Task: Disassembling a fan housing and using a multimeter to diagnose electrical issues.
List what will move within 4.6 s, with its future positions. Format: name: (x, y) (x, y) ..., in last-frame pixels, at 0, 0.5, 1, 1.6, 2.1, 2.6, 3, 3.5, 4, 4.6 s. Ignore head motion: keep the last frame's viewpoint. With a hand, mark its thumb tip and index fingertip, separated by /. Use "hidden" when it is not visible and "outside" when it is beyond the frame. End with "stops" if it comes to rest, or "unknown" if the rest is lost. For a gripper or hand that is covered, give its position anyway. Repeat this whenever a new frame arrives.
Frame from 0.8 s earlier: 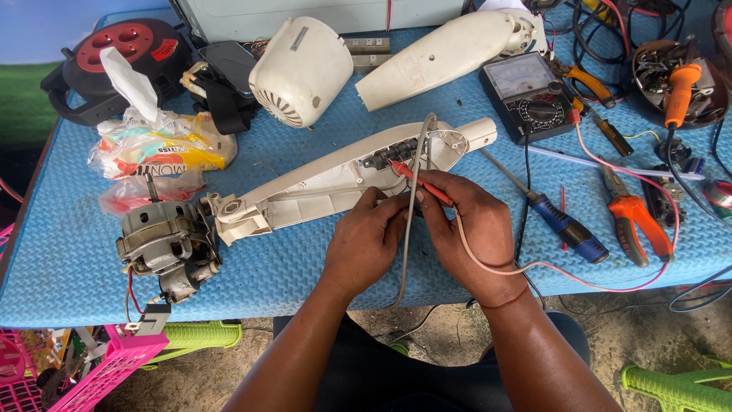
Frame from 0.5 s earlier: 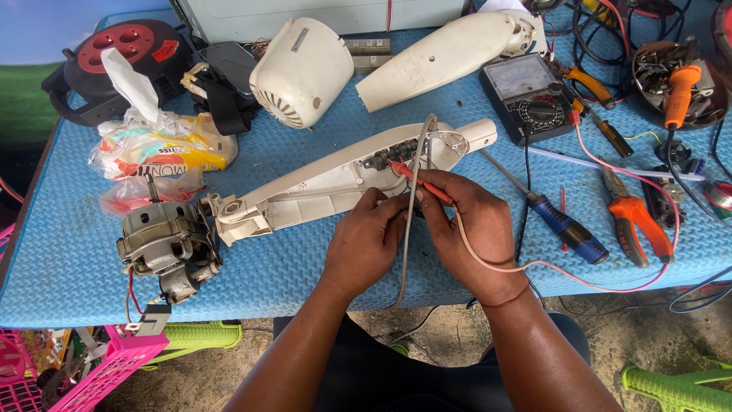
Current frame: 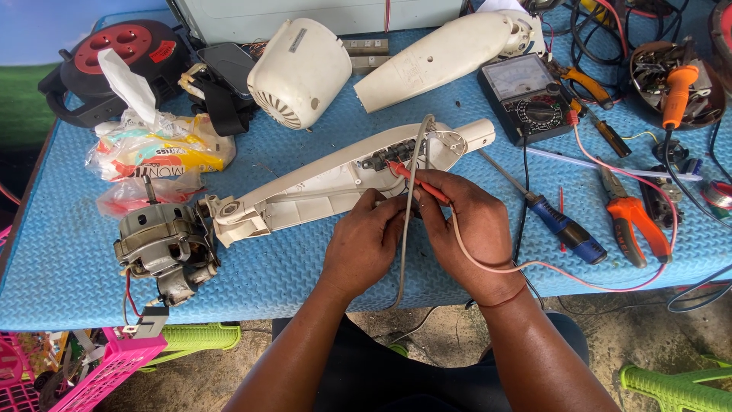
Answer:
red multimeter probe: (420, 184) (420, 184) (421, 184) (422, 184) (467, 219) (459, 212) (458, 206) (453, 203) (455, 203) (559, 164)
black multimeter probe: hidden hidden hidden hidden (440, 223) (429, 215) (426, 214) (423, 210) (424, 212) (435, 209)
left hand: (401, 212)/(410, 205) (402, 213)/(410, 206) (401, 212)/(410, 205) (402, 213)/(411, 206) (402, 212)/(410, 204) (394, 226)/(404, 199) (384, 219)/(393, 205) (383, 223)/(398, 202) (405, 223)/(407, 195) (407, 216)/(410, 201)
right hand: (423, 188)/(419, 171) (423, 188)/(421, 171) (424, 187)/(420, 169) (427, 187)/(422, 171) (458, 237)/(458, 224) (463, 224)/(453, 219) (468, 215)/(456, 211) (466, 208)/(452, 204) (467, 209)/(451, 205) (570, 175)/(567, 164)

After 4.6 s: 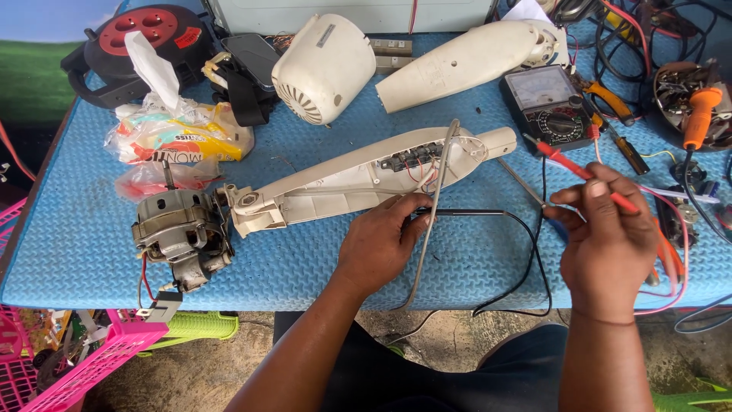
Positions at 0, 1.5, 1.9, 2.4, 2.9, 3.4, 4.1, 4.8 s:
red multimeter probe: (584, 175) (471, 267) (466, 262) stops
left hand: (427, 217)/(430, 202) (422, 209)/(427, 193) (399, 220)/(400, 200) (404, 218)/(408, 205) (403, 216)/(411, 204) (404, 216)/(411, 205) (404, 215)/(411, 205) (406, 217)/(407, 212)
right hand: (596, 187)/(593, 176) (461, 198)/(456, 192) (472, 194)/(466, 194) (475, 196)/(470, 197) (465, 201)/(468, 196) stops

